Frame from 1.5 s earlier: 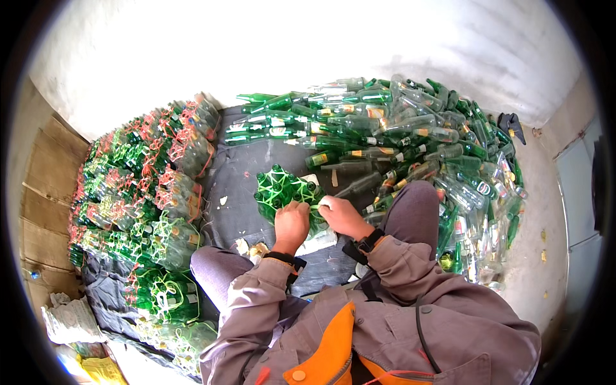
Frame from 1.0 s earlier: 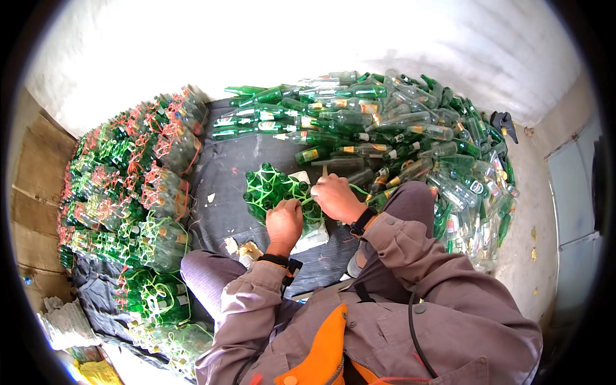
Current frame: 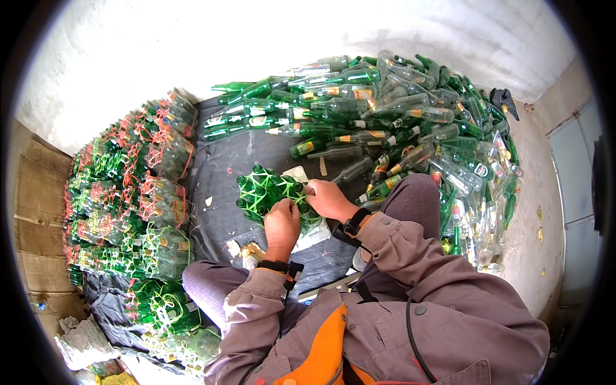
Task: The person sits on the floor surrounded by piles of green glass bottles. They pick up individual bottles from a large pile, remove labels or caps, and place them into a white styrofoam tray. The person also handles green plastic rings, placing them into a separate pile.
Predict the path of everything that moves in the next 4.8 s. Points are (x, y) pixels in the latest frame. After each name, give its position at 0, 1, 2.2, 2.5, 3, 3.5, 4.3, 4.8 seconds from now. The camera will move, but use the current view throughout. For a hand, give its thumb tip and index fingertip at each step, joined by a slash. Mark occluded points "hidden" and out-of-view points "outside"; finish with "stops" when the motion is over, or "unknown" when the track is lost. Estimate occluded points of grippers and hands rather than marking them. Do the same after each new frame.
left hand: (294, 206)/(292, 207) (295, 207)/(295, 204) (293, 198)/(291, 199) (296, 199)/(295, 201) (307, 211)/(296, 198) (308, 214)/(296, 200) (308, 212)/(299, 198) (303, 215)/(296, 205)
right hand: (307, 196)/(308, 192) (304, 199)/(306, 193) (306, 199)/(305, 196) (297, 205)/(297, 196) (306, 188)/(301, 195) (315, 197)/(309, 201) (310, 192)/(305, 192) (322, 188)/(316, 188)

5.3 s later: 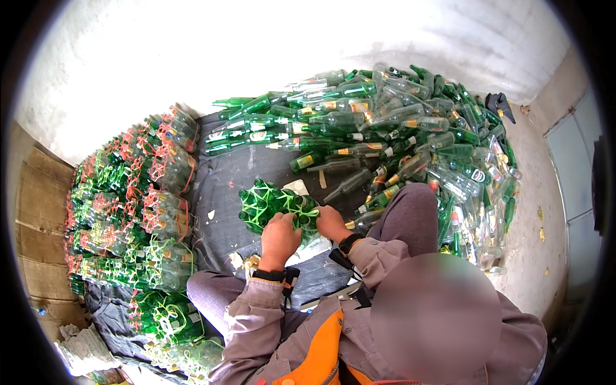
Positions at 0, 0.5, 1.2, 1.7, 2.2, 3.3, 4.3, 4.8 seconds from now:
bundle of green bottles tied with green cord: (274, 209) (273, 209) (273, 210) (275, 209) (276, 209) (281, 214) (285, 218) (286, 214)
left hand: (299, 229)/(294, 217) (296, 228)/(294, 217) (291, 221)/(295, 215) (293, 219)/(294, 216) (295, 217)/(295, 215) (253, 229)/(255, 220) (283, 197)/(279, 194) (279, 205)/(280, 197)
right hand: (319, 216)/(313, 210) (316, 215)/(309, 209) (315, 220)/(305, 211) (307, 226)/(299, 219) (308, 225)/(301, 218) (314, 219)/(311, 212) (330, 180)/(327, 175) (327, 184)/(324, 179)

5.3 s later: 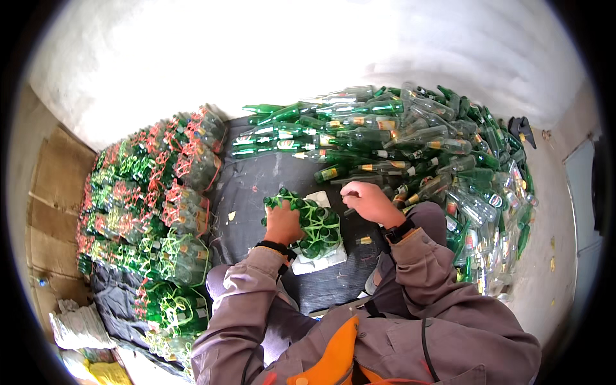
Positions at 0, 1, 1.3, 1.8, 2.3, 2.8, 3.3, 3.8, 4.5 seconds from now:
bundle of green bottles tied with green cord: (307, 224) (301, 218) (272, 213) (217, 232) (212, 296) (236, 348) (238, 369) (244, 368) (235, 366)
left hand: (301, 228)/(297, 214) (293, 214)/(289, 209) (259, 207)/(250, 203) (200, 228)/(194, 234) (205, 290)/(201, 292) (229, 350)/(224, 350) (234, 374)/(229, 375) (245, 373)/(238, 377) (169, 322)/(165, 322)
right hand: (346, 199)/(345, 194) (329, 200)/(328, 198) (330, 198)/(331, 196) (330, 198)/(330, 195) (332, 205)/(329, 201) (333, 204)/(331, 201) (327, 205)/(323, 204) (328, 204)/(325, 202) (323, 232)/(322, 229)

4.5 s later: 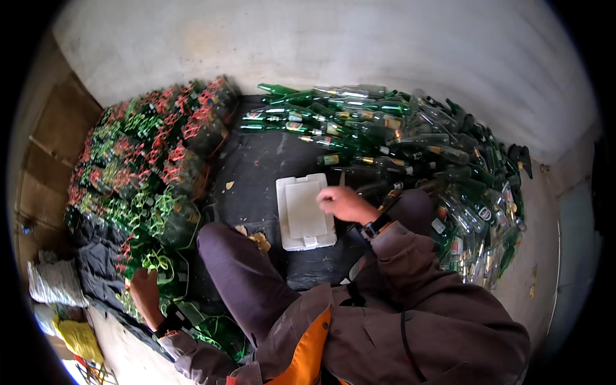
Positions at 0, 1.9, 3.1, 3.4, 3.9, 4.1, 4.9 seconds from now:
left hand: (151, 274)/(147, 274) (287, 193)/(288, 185) (290, 181)/(291, 171) (293, 191)/(293, 181) (288, 171)/(289, 165) (290, 169)/(291, 163) (287, 176)/(288, 169)
right hand: (322, 204)/(321, 201) (292, 234)/(291, 233) (327, 231)/(328, 233) (341, 231)/(342, 229) (363, 221)/(372, 217) (367, 220)/(373, 218) (382, 207)/(382, 209)

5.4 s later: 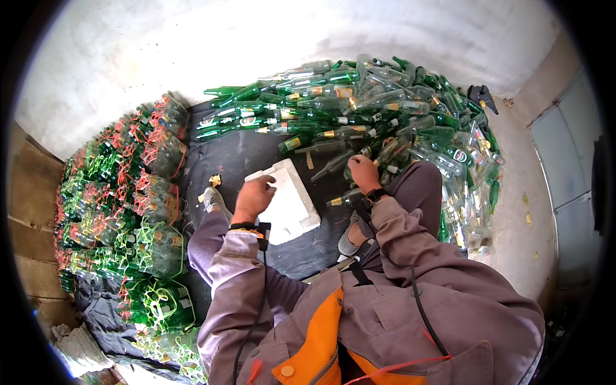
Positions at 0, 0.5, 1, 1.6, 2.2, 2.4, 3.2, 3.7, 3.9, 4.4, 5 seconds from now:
green glass bottle with yellow label: (358, 166) (289, 209) (285, 211) (287, 216) stops
loose light green cord: (454, 292) (454, 292) (454, 292) (454, 292) (454, 292) (454, 292) (454, 292) (442, 301) (444, 304) (449, 302) (449, 302)
left hand: (274, 189)/(273, 181) (296, 209)/(290, 193) (291, 208)/(284, 202) (291, 218)/(284, 207) (285, 220)/(282, 210) (285, 219)/(282, 208) (235, 208)/(234, 195) (231, 197)/(230, 190) (236, 200)/(235, 194) (235, 199)/(234, 194) (237, 203)/(236, 199)
right hand: (351, 161)/(350, 163) (289, 197)/(288, 196) (287, 193)/(287, 188) (312, 159)/(307, 159) (461, 173)/(457, 175) (446, 231)/(448, 232) (419, 291)/(423, 289) (392, 326)/(394, 325) (385, 318)/(386, 320) (402, 288)/(406, 291) (395, 281)/(407, 281)

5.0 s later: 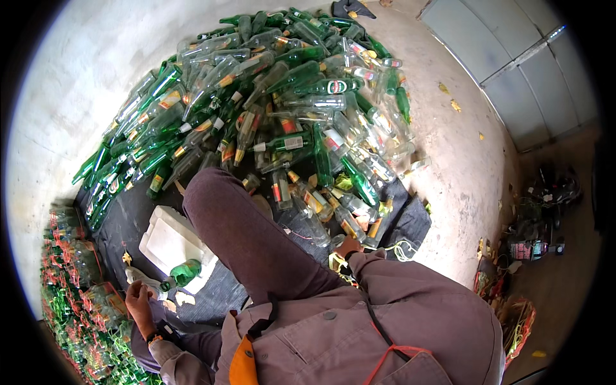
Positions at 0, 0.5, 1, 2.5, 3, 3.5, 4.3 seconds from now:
green glass bottle with white neck label: (287, 142) (287, 142) (287, 142) (280, 144) (276, 132) (94, 177) (123, 267)
clear glass bottle: (340, 243) (323, 224) (304, 195) hidden hidden hidden hidden
left hand: (142, 286)/(140, 281) (145, 286)/(143, 281) (146, 285)/(144, 280) (147, 282)/(145, 276) (110, 269)/(109, 265) (98, 238)/(91, 228) (128, 253)/(119, 251)
right hand: (334, 250)/(348, 241) (320, 234)/(335, 223) (301, 208)/(314, 195) (286, 148)/(282, 138) (280, 144)/(276, 122) (123, 185)/(108, 154) (150, 254)/(137, 243)

